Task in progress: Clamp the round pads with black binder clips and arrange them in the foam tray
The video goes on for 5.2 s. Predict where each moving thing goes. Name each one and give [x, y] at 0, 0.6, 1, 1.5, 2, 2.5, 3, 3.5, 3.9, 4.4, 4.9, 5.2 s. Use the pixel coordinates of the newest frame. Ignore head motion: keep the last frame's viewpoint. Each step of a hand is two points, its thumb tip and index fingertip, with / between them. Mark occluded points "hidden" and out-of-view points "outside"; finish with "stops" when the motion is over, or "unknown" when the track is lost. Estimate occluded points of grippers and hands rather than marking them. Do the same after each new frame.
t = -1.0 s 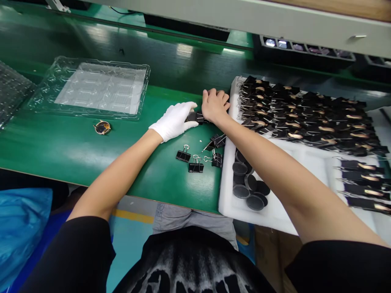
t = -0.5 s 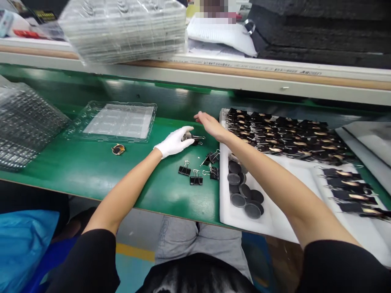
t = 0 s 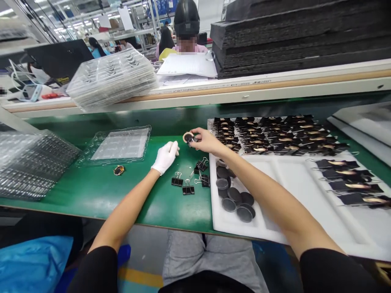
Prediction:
gold watch case with black round pad: [188, 138] [206, 118] [190, 138] [195, 136] [202, 143] [201, 139] [200, 144] [263, 156] outside [387, 207] [385, 213] [384, 217]
black binder clip: [195, 140] [210, 127] [195, 145] [197, 143] [208, 142] [209, 137] [208, 142] [273, 157] outside outside outside outside
black binder clip: [203, 164] [191, 148] [190, 147] [189, 146] [197, 148] [195, 143] [193, 146] [250, 159] [371, 208] [364, 207] [364, 211] [364, 214]
left hand: [178, 143]/[180, 151] [192, 140]/[186, 146] [187, 143]/[180, 151] [186, 145]/[180, 156] [193, 151]/[183, 160] [187, 139]/[192, 151] [187, 139]/[188, 152] [189, 140]/[193, 153] [183, 139]/[189, 147] [181, 137]/[186, 145] [179, 135]/[184, 142] [161, 160]/[163, 158]
right hand: [190, 146]/[188, 135] [198, 127]/[201, 125] [188, 148]/[186, 143] [192, 144]/[190, 140] [203, 152]/[203, 150] [199, 145]/[199, 144] [205, 154]/[193, 132] [261, 159]/[251, 158] outside/[373, 204] outside/[372, 205] [298, 179]/[290, 173] [205, 155]/[204, 153]

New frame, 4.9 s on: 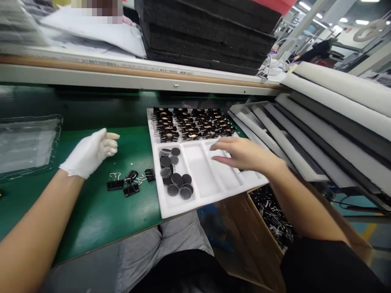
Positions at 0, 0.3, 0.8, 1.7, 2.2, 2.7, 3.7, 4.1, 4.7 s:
gold watch case: outside outside outside [109, 159] [127, 150] [129, 152] [126, 154] [119, 156] [113, 154]
black round pad: hidden hidden hidden [165, 174] [154, 164] [139, 150] [126, 153] [120, 154] [115, 153]
black binder clip: [150, 175] [150, 175] [150, 175] [150, 175] [150, 175] [150, 175] [150, 175] [142, 173] [128, 151]
left hand: [108, 130]/[117, 138] [82, 166]/[86, 162] outside [118, 162]/[110, 146] [135, 156]/[128, 135] [137, 158]/[129, 134] [129, 152]/[130, 144] [121, 153]/[123, 147] [120, 159]/[116, 148]
right hand: [214, 157]/[210, 153] [145, 150]/[144, 147] [140, 154]/[136, 154] [170, 180]/[165, 175] [154, 160]/[154, 165] [144, 150]/[139, 153] [144, 173]/[135, 163] [139, 169]/[145, 167] [119, 130]/[127, 130]

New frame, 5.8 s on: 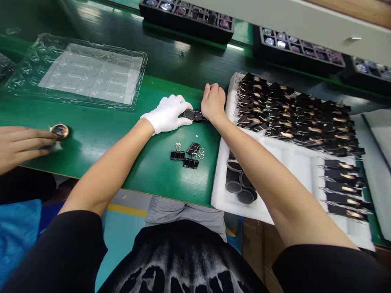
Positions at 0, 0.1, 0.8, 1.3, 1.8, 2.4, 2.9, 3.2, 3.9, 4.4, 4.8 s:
gold watch case: [189, 115] [190, 115] [189, 115] [190, 115] [192, 114] [212, 116] [216, 112] [215, 111] [217, 118] [219, 123] [213, 125]
black round pad: [189, 114] [190, 114] [189, 115] [190, 114] [192, 113] [212, 116] [216, 112] [215, 111] [217, 118] [219, 122] [214, 124]
black binder clip: [199, 116] [198, 116] [197, 117] [198, 115] [202, 114] [220, 119] [225, 112] [224, 112] [227, 118] [228, 124] [222, 125]
left hand: [190, 121]/[191, 111] [191, 121]/[191, 111] [191, 122]/[194, 108] [188, 122]/[195, 107] [191, 121]/[193, 110] [206, 116]/[211, 103] [218, 120]/[211, 125] [218, 118]/[212, 125] [218, 122]/[207, 132] [223, 129]/[214, 134] [222, 127]/[213, 135]
right hand: [208, 85]/[205, 91] [208, 85]/[205, 91] [208, 85]/[207, 91] [207, 86]/[205, 92] [196, 118]/[191, 105] [216, 128]/[208, 110] [226, 116]/[214, 101] [229, 115]/[214, 103] [222, 121]/[215, 119] [251, 93]/[237, 125] [238, 101]/[232, 127]

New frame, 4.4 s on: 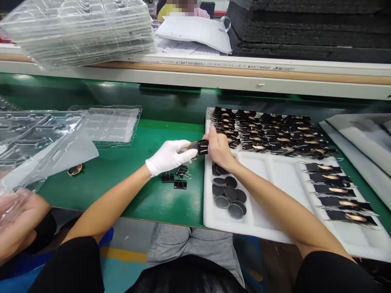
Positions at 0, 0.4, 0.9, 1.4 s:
right hand: [209, 125]/[210, 147] [206, 130]/[209, 148] [198, 126]/[205, 150] [208, 123]/[207, 147]

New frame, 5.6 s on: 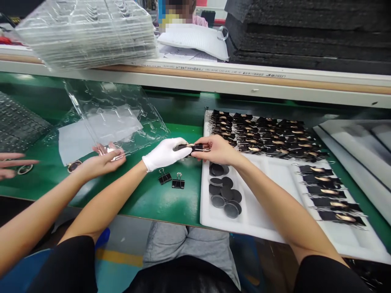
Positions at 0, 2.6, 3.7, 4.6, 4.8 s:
gold watch case: [75, 167] hidden [113, 176] [154, 147] [161, 142]
left hand: [188, 148]/[183, 151] [130, 170]/[127, 162] [136, 177]/[133, 174] [173, 134]/[171, 141] [158, 124]/[166, 130]
right hand: [190, 156]/[191, 151] [215, 184]/[204, 169] [215, 183]/[206, 170] [220, 184]/[208, 172] [221, 194]/[214, 182]

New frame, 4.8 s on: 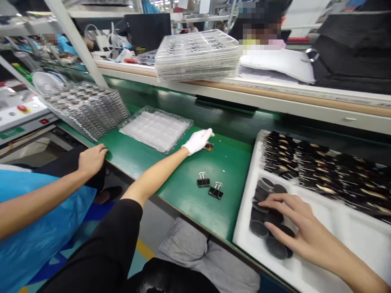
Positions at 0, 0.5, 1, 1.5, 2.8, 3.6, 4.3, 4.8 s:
gold watch case: [209, 146] [209, 146] [209, 144] [210, 144] [212, 141] [224, 152] [224, 151] [226, 149]
black round pad: hidden hidden hidden [269, 203] [278, 199] [237, 153] [225, 152] [227, 151]
left hand: [211, 130]/[214, 137] [211, 131]/[212, 139] [209, 133]/[211, 139] [209, 135]/[211, 139] [189, 144]/[188, 157] [224, 158]/[225, 148] [223, 159]/[226, 149] [218, 148]/[217, 150]
right hand: [266, 220]/[259, 204] [265, 213]/[257, 205] [270, 220]/[255, 203] [276, 214]/[260, 200] [282, 200]/[272, 199] [234, 154]/[234, 149] [227, 159]/[221, 159] [231, 161]/[222, 153]

